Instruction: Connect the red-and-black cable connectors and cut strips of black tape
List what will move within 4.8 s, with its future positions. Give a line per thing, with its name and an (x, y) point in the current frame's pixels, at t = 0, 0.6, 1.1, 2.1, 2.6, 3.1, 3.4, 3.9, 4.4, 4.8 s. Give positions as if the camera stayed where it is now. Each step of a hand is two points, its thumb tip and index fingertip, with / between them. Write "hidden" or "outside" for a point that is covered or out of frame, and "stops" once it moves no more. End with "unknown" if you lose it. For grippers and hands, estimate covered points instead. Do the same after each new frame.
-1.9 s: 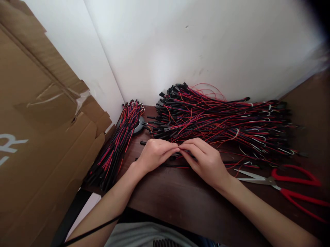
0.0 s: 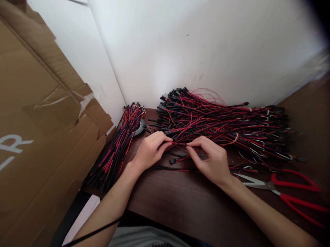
red-and-black connector cable: (180, 144) (180, 146) (180, 147) (179, 147) (180, 145) (179, 144) (177, 146) (176, 149) (177, 151) (176, 154)
left hand: (171, 143)/(172, 143) (174, 146)/(175, 145) (176, 148)/(176, 145) (173, 147)/(174, 148) (175, 146)/(174, 148) (172, 145)/(171, 148) (171, 147)/(171, 148) (173, 150)/(173, 152) (175, 151)/(173, 153) (177, 147)/(172, 151)
right hand: (190, 147)/(187, 148) (187, 147)/(185, 148) (186, 147)/(187, 151) (184, 149)/(186, 152) (185, 148)/(185, 146) (186, 147)/(185, 146) (185, 148)/(183, 149) (181, 152)/(180, 152) (182, 152)/(180, 154) (182, 153)/(180, 157)

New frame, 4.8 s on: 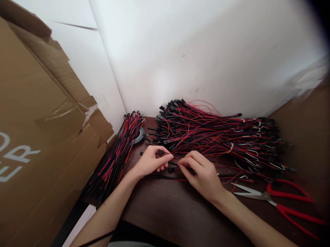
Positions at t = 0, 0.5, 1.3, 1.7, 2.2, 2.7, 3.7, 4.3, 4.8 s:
red-and-black connector cable: (175, 163) (177, 161) (179, 160) (181, 160) (179, 157) stops
left hand: (177, 156)/(172, 160) (178, 159)/(172, 161) (179, 159)/(176, 162) (180, 159)/(177, 162) (179, 153)/(174, 157) (175, 146)/(170, 155) (179, 150)/(172, 160) (177, 149)/(174, 158) (177, 149)/(174, 152)
right hand: (182, 162)/(179, 166) (182, 161)/(181, 164) (182, 159)/(186, 166) (183, 158)/(186, 165) (182, 159)/(184, 163) (183, 161)/(182, 165) (179, 161)/(183, 169) (182, 158)/(184, 164) (180, 160)/(183, 165)

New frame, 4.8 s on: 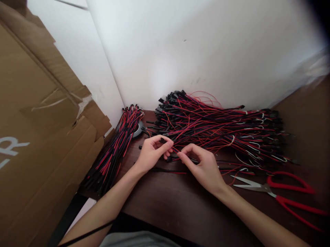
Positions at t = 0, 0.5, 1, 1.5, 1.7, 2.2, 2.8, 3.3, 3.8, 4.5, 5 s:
red-and-black connector cable: (176, 150) (175, 151) (175, 148) (176, 153) (177, 153) (173, 160) (175, 160) (175, 159) (171, 162) (179, 158) (173, 170)
left hand: (176, 142)/(173, 145) (173, 139)/(171, 146) (172, 138)/(171, 142) (177, 150)/(176, 151) (177, 153)/(178, 155) (164, 164)/(168, 156) (159, 174)/(159, 168) (168, 165)/(168, 158) (165, 165)/(163, 162) (167, 170)/(172, 151) (167, 111)/(173, 113)
right hand: (178, 153)/(181, 158) (177, 154)/(182, 160) (179, 153)/(177, 153) (178, 155)/(175, 155) (178, 155)/(177, 160) (177, 162)/(175, 166) (179, 159)/(177, 164) (180, 160)/(178, 164) (178, 163)/(173, 163) (184, 156)/(179, 158) (181, 169)/(176, 169)

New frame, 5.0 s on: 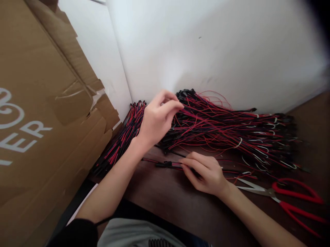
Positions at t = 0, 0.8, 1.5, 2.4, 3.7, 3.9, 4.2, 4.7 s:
red-and-black connector cable: (177, 164) (171, 159) (174, 160) (172, 158) (169, 164) (167, 164) (164, 166) (162, 166)
left hand: (176, 107)/(182, 109) (164, 166)/(168, 154) (168, 159)/(172, 159) (163, 158)/(166, 154) (147, 153)/(152, 148) (139, 162)/(145, 155) (146, 162)/(151, 158) (149, 168)/(153, 163)
right hand: (184, 164)/(180, 163) (178, 160)/(175, 163) (177, 160)/(180, 167) (178, 159)/(181, 167) (179, 164)/(179, 169) (178, 166)/(178, 171) (175, 169)/(176, 174) (172, 169)/(172, 174)

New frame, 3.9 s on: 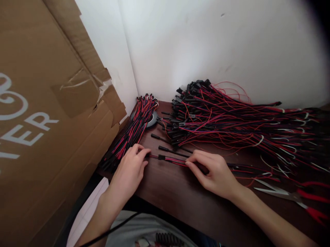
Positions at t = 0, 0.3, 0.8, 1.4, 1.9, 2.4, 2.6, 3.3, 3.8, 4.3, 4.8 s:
left hand: (146, 157)/(152, 151) (154, 158)/(158, 154) (157, 164)/(161, 159) (158, 161)/(159, 164) (159, 161)/(160, 163) stops
right hand: (188, 163)/(189, 168) (185, 166)/(186, 171) (181, 166)/(181, 171) (181, 165)/(182, 169) (183, 165)/(183, 168) (184, 165)/(183, 170) (184, 170)/(183, 171) (183, 166)/(183, 170) (183, 166)/(181, 166) (181, 168)/(181, 170) (183, 170)/(182, 170)

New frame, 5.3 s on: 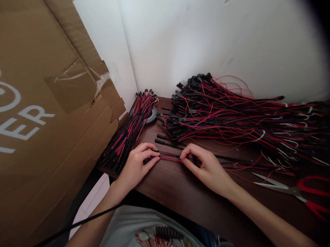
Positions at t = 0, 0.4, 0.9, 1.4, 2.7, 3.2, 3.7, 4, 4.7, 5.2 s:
red-and-black connector cable: (171, 156) (169, 157) (169, 156) (171, 156) (175, 155) (174, 154) (174, 157) (174, 157) (178, 155) (178, 157)
left hand: (159, 157)/(161, 157) (159, 157)/(161, 157) (159, 157)/(161, 157) (159, 157)/(161, 157) (159, 157)/(160, 156) (157, 156)/(160, 156) (160, 160)/(159, 160) (159, 159)/(159, 161) (163, 158)/(166, 160) (164, 161)/(166, 163)
right hand: (184, 157)/(182, 161) (182, 157)/(176, 158) (180, 158)/(177, 161) (184, 161)/(183, 165) (189, 159)/(195, 164) (188, 157)/(194, 162) (188, 159)/(191, 164) (188, 160)/(191, 165) (190, 158)/(194, 163) (188, 159)/(193, 163)

